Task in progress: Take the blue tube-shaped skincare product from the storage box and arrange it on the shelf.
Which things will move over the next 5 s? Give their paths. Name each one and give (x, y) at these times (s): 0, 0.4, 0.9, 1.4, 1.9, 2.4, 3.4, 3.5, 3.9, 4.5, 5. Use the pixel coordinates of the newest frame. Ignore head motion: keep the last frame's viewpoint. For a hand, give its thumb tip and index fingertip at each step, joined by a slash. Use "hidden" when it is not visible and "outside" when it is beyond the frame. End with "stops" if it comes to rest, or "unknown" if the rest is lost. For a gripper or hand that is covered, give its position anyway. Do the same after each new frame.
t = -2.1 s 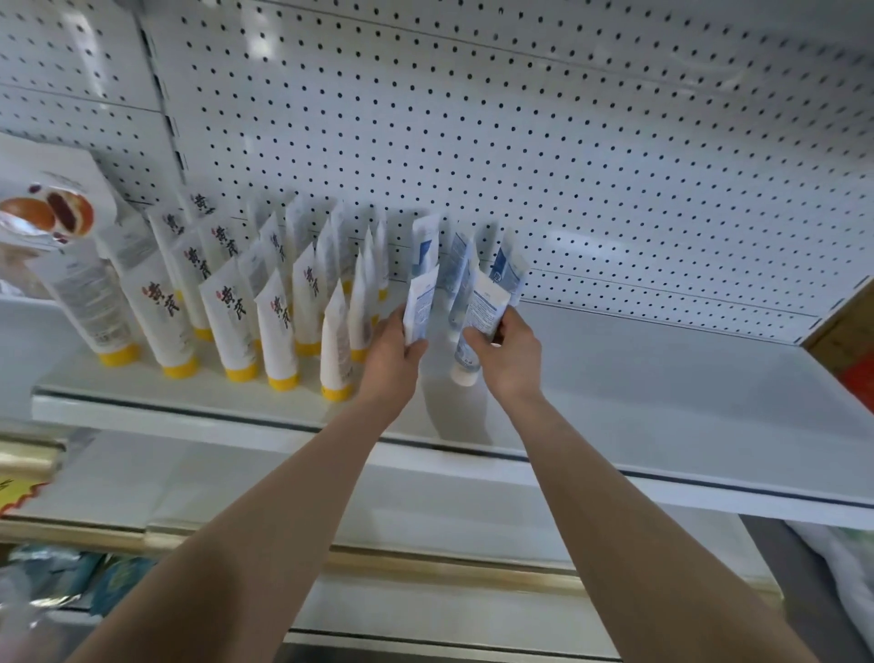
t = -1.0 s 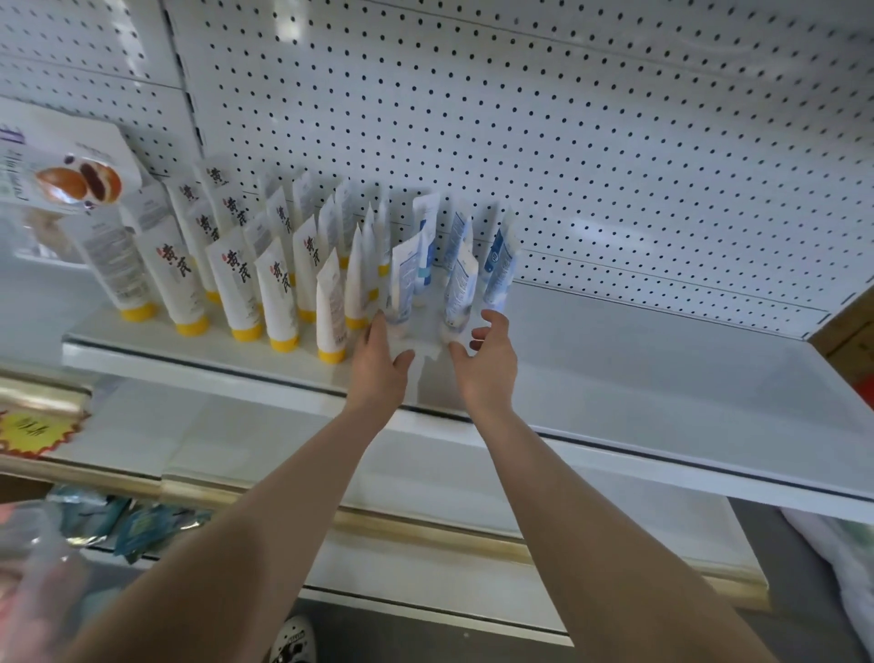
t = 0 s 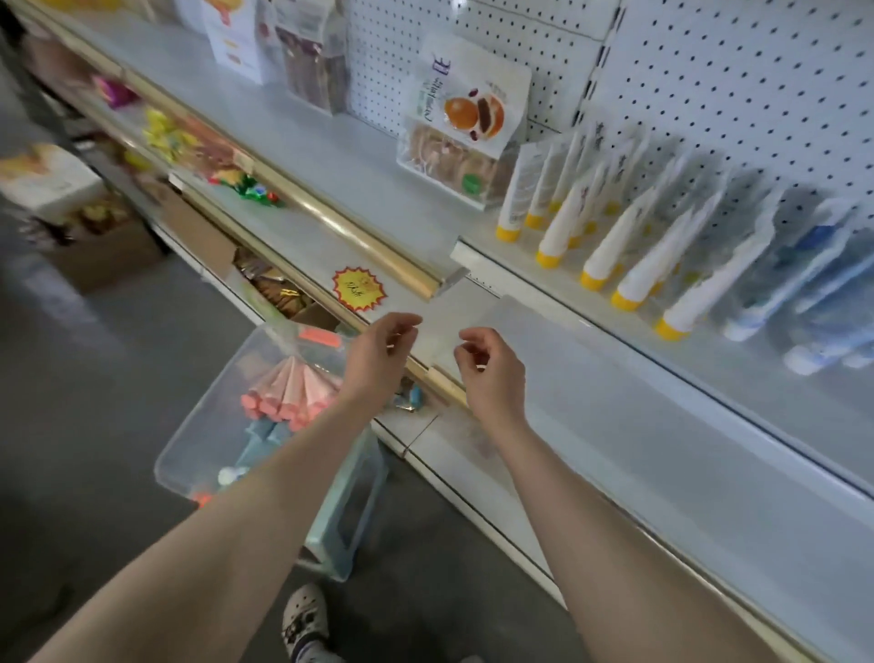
white and blue skincare tube: hidden (268, 474) (268, 474) (263, 479) (272, 469) (262, 418) (370, 339) (407, 338) (584, 368) (794, 367) (788, 321)
white and blue skincare tube: hidden (266, 498) (266, 498) (257, 498) (268, 494) (286, 434) (425, 372) (462, 375) (641, 411) outside outside
left hand: (411, 331)/(420, 319) (269, 363)/(279, 352) (232, 425)/(239, 417) (246, 472)/(260, 462) (254, 472)/(257, 468) (261, 429)/(263, 426) (372, 357)/(379, 342) (411, 357)/(415, 341) (584, 392)/(590, 373) (784, 401)/(787, 373) (779, 358)/(777, 319)
right hand: (461, 348)/(459, 336) (311, 373)/(313, 367) (269, 440)/(278, 443) (267, 487)/(266, 480) (274, 475)/(276, 481) (274, 435)/(277, 430) (412, 378)/(430, 366) (447, 380)/(465, 367) (620, 413)/(637, 397) (872, 449)/outside outside

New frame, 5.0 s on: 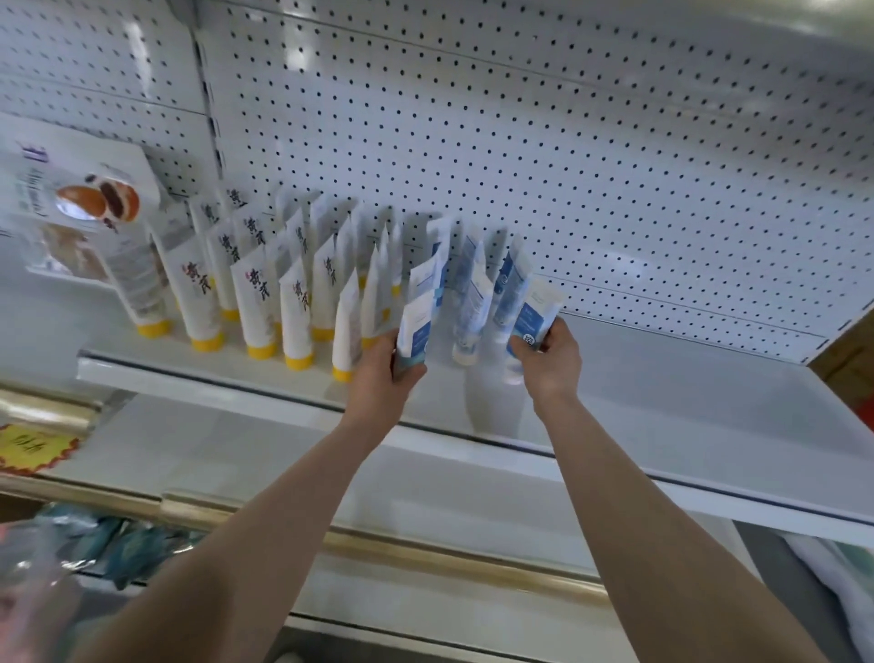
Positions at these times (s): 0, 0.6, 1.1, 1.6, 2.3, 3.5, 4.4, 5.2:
left hand: (422, 367)/(411, 334) (422, 362)/(404, 325) (397, 401)/(374, 353) (234, 436)/(238, 406) outside outside outside outside
right hand: (516, 344)/(529, 339) (501, 340)/(533, 321) (481, 390)/(505, 368) (336, 431)/(340, 407) outside outside outside outside

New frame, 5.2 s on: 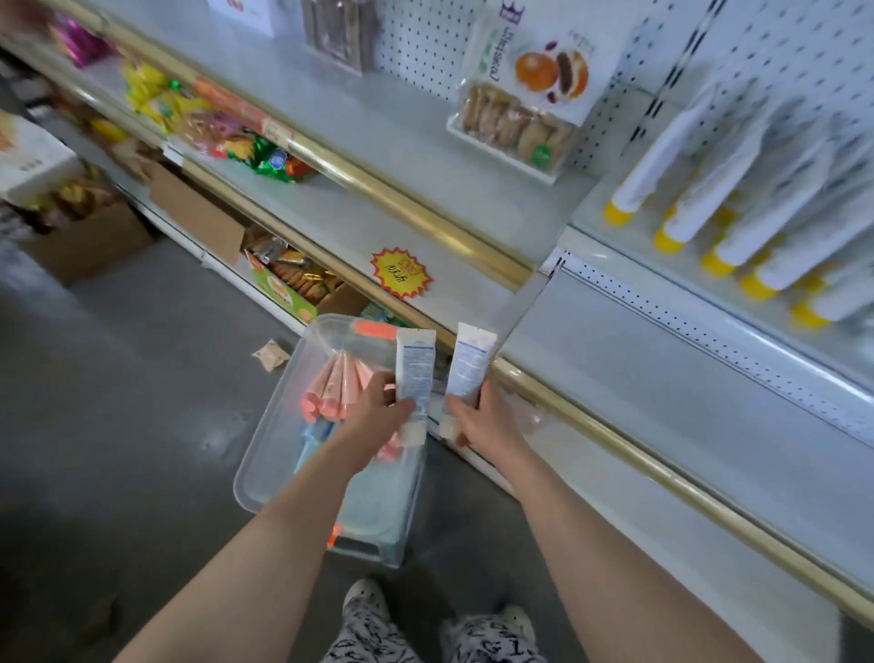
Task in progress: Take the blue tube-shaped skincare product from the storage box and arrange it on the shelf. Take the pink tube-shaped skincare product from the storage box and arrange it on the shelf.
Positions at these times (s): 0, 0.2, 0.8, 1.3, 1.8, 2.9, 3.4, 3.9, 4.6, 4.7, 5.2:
white and blue skincare tube: (414, 381) (477, 376) (828, 408) outside outside outside stops
white and blue skincare tube: (466, 376) (531, 379) outside outside outside outside stops
left hand: (413, 404)/(406, 383) (469, 396)/(464, 376) (793, 415)/(778, 388) outside outside outside (754, 359)/(762, 350) (432, 333)/(440, 322) (313, 381)/(312, 364) (315, 385)/(314, 369) (357, 389)/(351, 376)
right hand: (436, 395)/(457, 370) (500, 398)/(518, 380) (836, 440)/(860, 430) outside outside outside (787, 391)/(797, 380) (486, 352)/(488, 340) (385, 369)/(389, 361) (383, 369)/(386, 359) (377, 375)/(387, 360)

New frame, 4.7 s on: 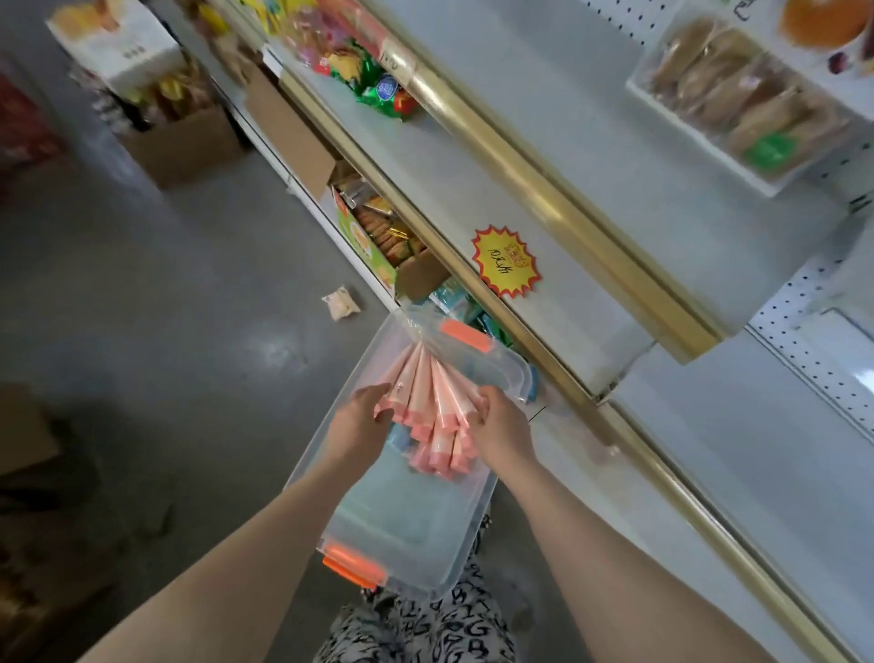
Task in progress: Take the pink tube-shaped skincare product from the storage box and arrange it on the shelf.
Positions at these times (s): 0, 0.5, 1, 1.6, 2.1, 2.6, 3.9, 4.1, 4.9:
pink skincare tube: (442, 398) (442, 398) (441, 385) (448, 388) (525, 394) (854, 486) outside outside outside
pink skincare tube: (460, 398) (460, 398) (457, 390) (474, 399) (581, 405) outside hidden hidden outside
left hand: (387, 410)/(388, 385) (429, 404)/(424, 382) (448, 405)/(436, 399) (449, 407)/(445, 391) (524, 424)/(521, 387) (852, 534)/(857, 473) outside outside outside
right hand: (470, 410)/(476, 393) (455, 393)/(469, 373) (453, 392)/(459, 399) (457, 419)/(455, 402) (552, 441)/(577, 409) outside outside outside outside

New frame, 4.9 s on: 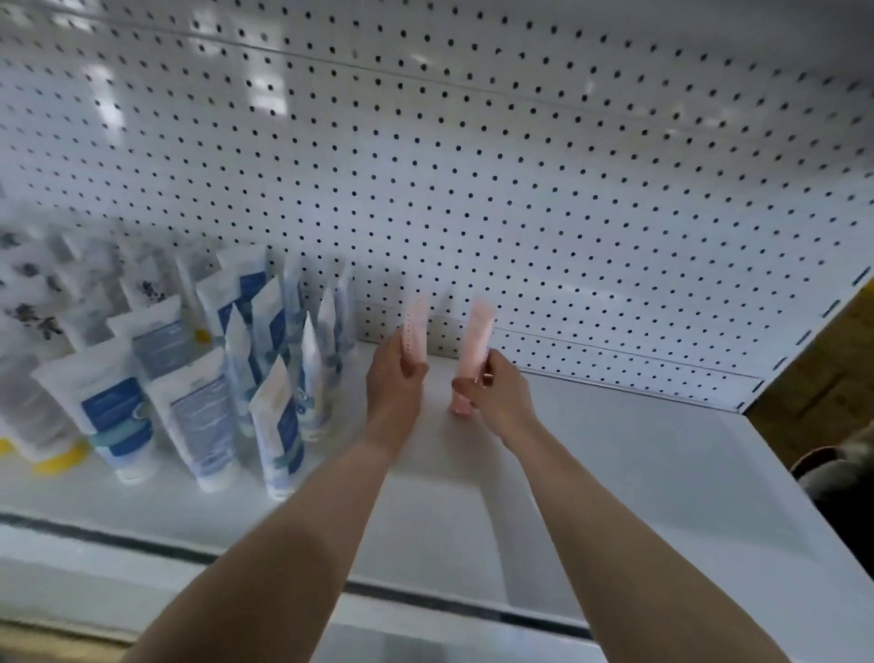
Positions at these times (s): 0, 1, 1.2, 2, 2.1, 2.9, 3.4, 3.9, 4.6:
pink skincare tube: (415, 335) (403, 319) stops
pink skincare tube: (472, 355) (445, 327) stops
left hand: (423, 368)/(418, 345) (410, 353)/(386, 331) (417, 361)/(399, 315) (8, 296)/(31, 249) outside unknown
right hand: (458, 386)/(469, 374) (433, 369)/(469, 342) (456, 369)/(479, 334) (120, 335)/(112, 273) outside outside outside outside outside

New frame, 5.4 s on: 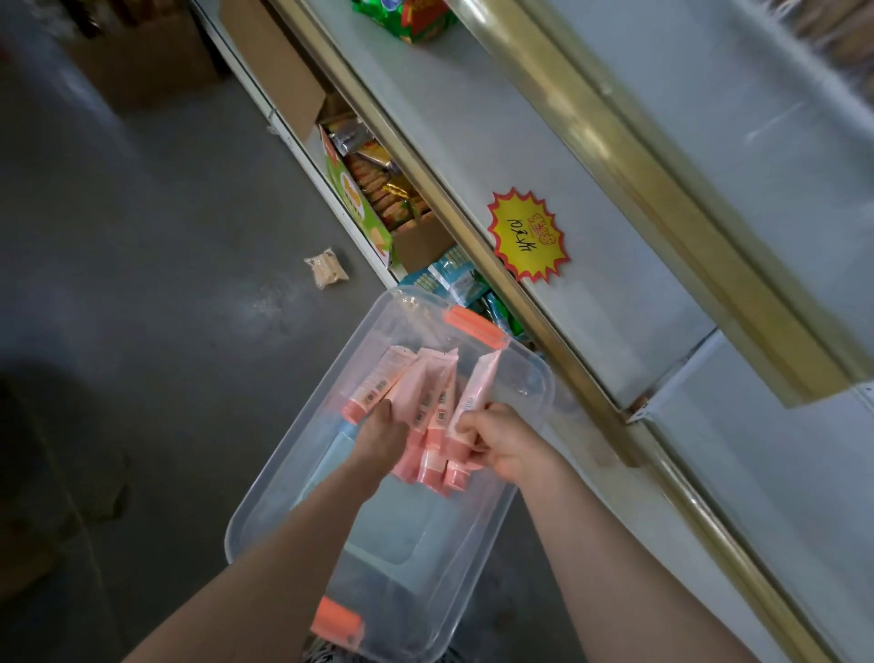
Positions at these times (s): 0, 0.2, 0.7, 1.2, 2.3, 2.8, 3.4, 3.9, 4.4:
pink skincare tube: (407, 398) (410, 392) (572, 463) outside hidden hidden outside outside outside
pink skincare tube: (471, 406) (493, 414) (690, 528) outside hidden hidden hidden outside outside
left hand: (400, 425)/(403, 402) (413, 412)/(415, 417) (564, 506)/(572, 471) outside unknown
right hand: (460, 433)/(451, 416) (470, 437)/(466, 414) (617, 544)/(652, 490) outside unknown

